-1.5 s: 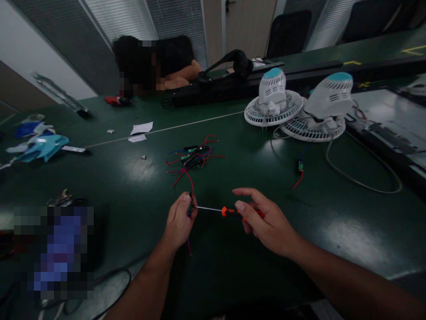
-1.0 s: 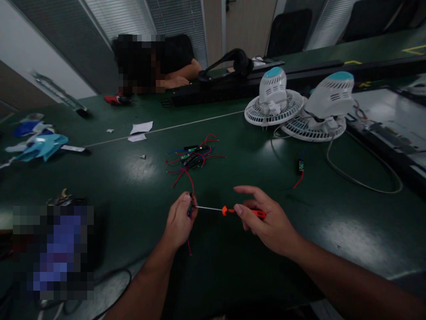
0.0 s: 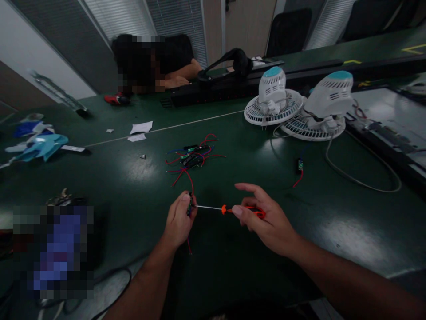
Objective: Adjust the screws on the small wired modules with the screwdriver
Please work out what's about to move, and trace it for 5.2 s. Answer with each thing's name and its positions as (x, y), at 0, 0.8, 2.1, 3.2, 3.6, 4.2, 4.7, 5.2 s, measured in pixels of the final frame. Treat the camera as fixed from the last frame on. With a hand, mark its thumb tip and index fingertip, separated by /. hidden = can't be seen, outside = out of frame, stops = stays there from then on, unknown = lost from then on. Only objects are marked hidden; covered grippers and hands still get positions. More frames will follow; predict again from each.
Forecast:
right hand: (236, 206)/(234, 189) (237, 206)/(235, 187) (238, 205)/(233, 189) (235, 209)/(234, 187) (243, 198)/(233, 191) (236, 206)/(234, 187) stops

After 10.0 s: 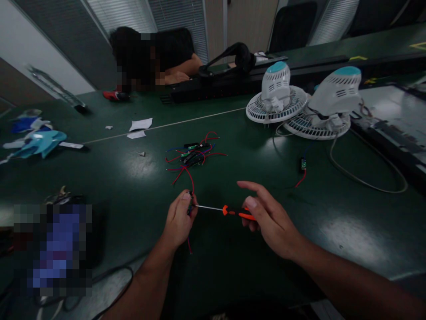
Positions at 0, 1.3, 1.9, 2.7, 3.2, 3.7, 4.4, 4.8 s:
right hand: (245, 198)/(236, 186) (238, 207)/(237, 185) (242, 203)/(237, 185) (239, 208)/(238, 184) (243, 203)/(237, 184) (240, 206)/(238, 182) (239, 211)/(240, 181) (242, 204)/(235, 185)

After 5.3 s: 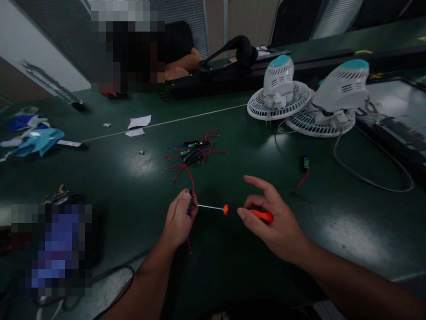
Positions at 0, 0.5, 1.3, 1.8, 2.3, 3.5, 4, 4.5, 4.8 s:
orange and black screwdriver: (232, 211) (233, 211) (234, 205) (246, 186) (247, 186) (307, 161) (235, 186) (242, 183) (248, 179)
small circuit module with wires: (191, 204) (191, 204) (195, 194) hidden hidden hidden hidden hidden hidden
small circuit module with wires: (306, 162) (306, 162) (306, 162) (306, 162) (306, 162) hidden (216, 197) (218, 215) (206, 191)
left hand: (191, 191)/(195, 202) (192, 191)/(195, 203) (197, 185)/(197, 199) (209, 159)/(204, 158) (200, 164)/(197, 163) (236, 206)/(232, 211) (210, 180)/(218, 181) (224, 221)/(213, 216) (213, 200)/(207, 202)
right hand: (241, 211)/(243, 181) (239, 214)/(243, 180) (241, 197)/(237, 184) (258, 181)/(250, 177) (259, 180)/(249, 178) (306, 161)/(305, 156) (226, 192)/(229, 189) (234, 189)/(235, 187) (246, 182)/(242, 185)

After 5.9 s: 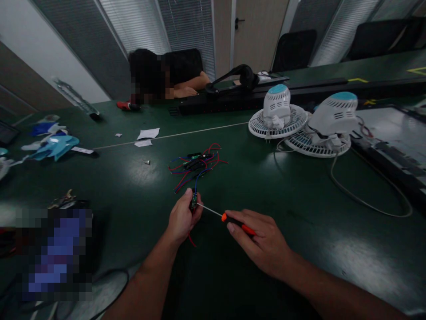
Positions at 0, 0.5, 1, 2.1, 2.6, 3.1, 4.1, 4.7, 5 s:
orange and black screwdriver: (230, 220) (229, 221) (230, 221) (238, 217) (238, 214) (237, 215) (235, 214) stops
small circuit module with wires: (194, 201) (194, 202) (194, 202) (202, 209) (204, 209) (204, 210) (201, 212) (200, 208) (201, 208)
left hand: (192, 188)/(200, 203) (192, 188)/(200, 204) (193, 187)/(200, 203) (200, 196)/(205, 209) (202, 194)/(206, 207) (201, 192)/(204, 206) (194, 196)/(206, 201) stops
right hand: (231, 226)/(221, 216) (230, 226)/(221, 217) (231, 225)/(221, 217) (241, 205)/(244, 231) (239, 213)/(245, 228) (238, 217)/(239, 225) (238, 209)/(241, 228) (237, 214)/(238, 227) (236, 215)/(236, 223)

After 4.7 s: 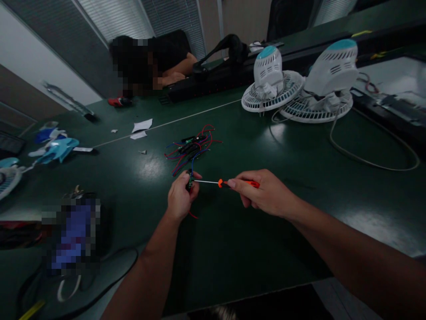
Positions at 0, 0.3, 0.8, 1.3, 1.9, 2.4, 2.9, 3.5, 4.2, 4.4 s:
right hand: (228, 183)/(231, 196) (227, 184)/(230, 193) (232, 176)/(240, 197) (229, 180)/(239, 195) (228, 182)/(234, 191) (237, 171)/(229, 179) (232, 177)/(230, 169) stops

